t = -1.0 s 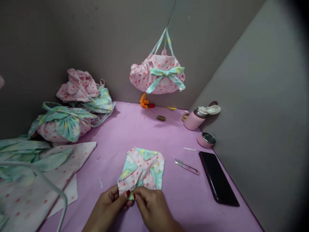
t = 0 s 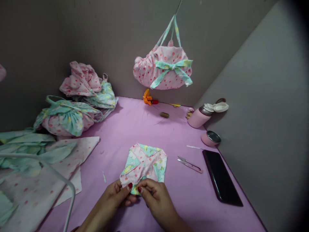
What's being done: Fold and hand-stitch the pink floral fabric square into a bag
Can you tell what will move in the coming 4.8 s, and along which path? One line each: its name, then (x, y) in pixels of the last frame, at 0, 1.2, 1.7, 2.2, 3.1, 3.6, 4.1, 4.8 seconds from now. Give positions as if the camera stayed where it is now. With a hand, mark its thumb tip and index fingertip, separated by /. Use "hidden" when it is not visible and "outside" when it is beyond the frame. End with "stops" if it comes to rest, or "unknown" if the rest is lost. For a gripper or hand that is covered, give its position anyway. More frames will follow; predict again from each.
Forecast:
left hand: (135, 183)/(138, 187) (139, 185)/(138, 193) unknown
right hand: (140, 188)/(135, 193) (140, 191)/(135, 187) (139, 197)/(137, 194) (141, 190)/(135, 193) (148, 182)/(144, 186) (141, 193)/(133, 192) stops

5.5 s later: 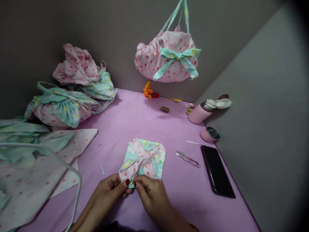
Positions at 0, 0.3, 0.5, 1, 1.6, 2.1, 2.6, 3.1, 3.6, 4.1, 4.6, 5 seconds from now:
left hand: (132, 180)/(133, 185) (132, 178)/(134, 181) (132, 179)/(134, 181) (136, 181)/(136, 185) (136, 184)/(137, 189) (133, 181)/(133, 183) (129, 183)/(128, 187) (129, 182)/(128, 186) (130, 183)/(129, 188) (130, 182)/(130, 187) (133, 185)/(132, 192) (134, 186)/(133, 192)
right hand: (138, 184)/(131, 185) (138, 184)/(130, 186) (138, 184)/(130, 186) (137, 185)/(132, 181) (140, 181)/(135, 183) (168, 158)/(167, 162) (140, 180)/(134, 182) (137, 186)/(127, 186) (136, 186)/(128, 186) (136, 185)/(128, 188) (131, 189)/(127, 187) (139, 184)/(135, 189)

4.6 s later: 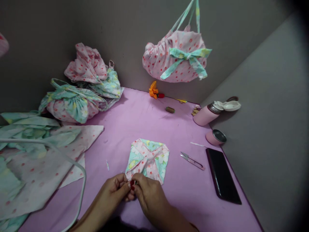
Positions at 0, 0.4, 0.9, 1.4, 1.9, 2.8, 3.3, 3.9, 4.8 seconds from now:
left hand: (137, 182)/(136, 189) (138, 183)/(137, 189) (135, 180)/(133, 185) (131, 179)/(130, 184) (132, 178)/(130, 185) (133, 180)/(132, 184) (135, 183)/(132, 188) (134, 182)/(131, 188) (131, 177)/(129, 184)
right hand: (135, 186)/(131, 184) (144, 181)/(139, 186) (169, 163)/(167, 166) (138, 188)/(129, 186) (139, 188)/(131, 192) (139, 186)/(129, 185) (135, 189)/(130, 184) (156, 170)/(155, 175) (137, 190)/(129, 189)

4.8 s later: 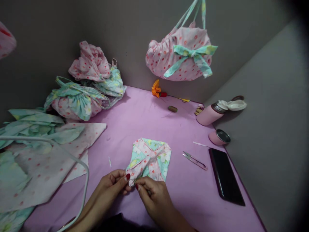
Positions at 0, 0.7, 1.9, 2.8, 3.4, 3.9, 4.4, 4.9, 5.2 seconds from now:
left hand: (133, 175)/(131, 182) (133, 178)/(133, 186) (138, 182)/(134, 188) (134, 178)/(132, 186) (133, 161)/(135, 163) (141, 141)/(141, 141) (135, 153)/(132, 153) (147, 184)/(154, 162) (141, 192)/(152, 177)
right hand: (139, 187)/(131, 187) (139, 187)/(131, 188) (137, 186)/(132, 181) (167, 166)/(166, 170) (152, 170)/(149, 169) (166, 176)/(165, 180) (177, 152)/(175, 153) (167, 173)/(165, 174) (169, 170)/(168, 174)

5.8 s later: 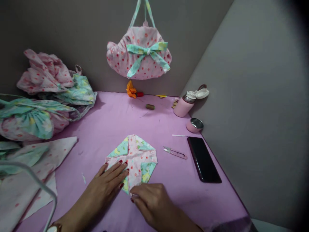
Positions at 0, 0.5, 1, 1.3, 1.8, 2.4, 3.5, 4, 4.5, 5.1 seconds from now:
left hand: (120, 182)/(130, 172) (122, 170)/(124, 168) (122, 158)/(127, 144) (135, 149)/(143, 139) (133, 148)/(142, 145) (129, 138)/(132, 130) (115, 151)/(118, 148) (119, 184)/(119, 199) (122, 168)/(123, 172) (126, 169)/(126, 162)
right hand: (135, 198)/(131, 198) (127, 203)/(126, 195) (126, 192)/(123, 183) (126, 192)/(124, 186) (144, 160)/(142, 149) (144, 161)/(141, 151) (137, 183)/(131, 174) (134, 198)/(128, 196) (133, 197)/(131, 200) (130, 197)/(124, 187)

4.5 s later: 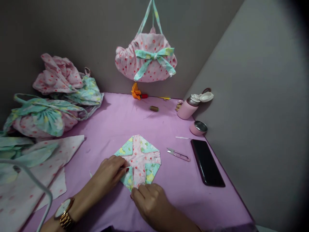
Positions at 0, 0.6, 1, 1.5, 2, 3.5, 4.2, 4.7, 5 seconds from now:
left hand: (128, 167)/(128, 171) (131, 168)/(130, 162) (121, 186)/(129, 172) (125, 169)/(130, 162) (127, 165)/(126, 167) (124, 184)/(128, 176) (124, 181)/(130, 193) (126, 180)/(129, 173) (126, 181)/(129, 179)
right hand: (137, 196)/(136, 198) (135, 195)/(128, 186) (136, 195)/(129, 189) (133, 195)/(128, 186) (133, 195)/(128, 184) (133, 200)/(130, 183) (138, 192)/(133, 194) (136, 189)/(132, 177) (135, 187)/(131, 173)

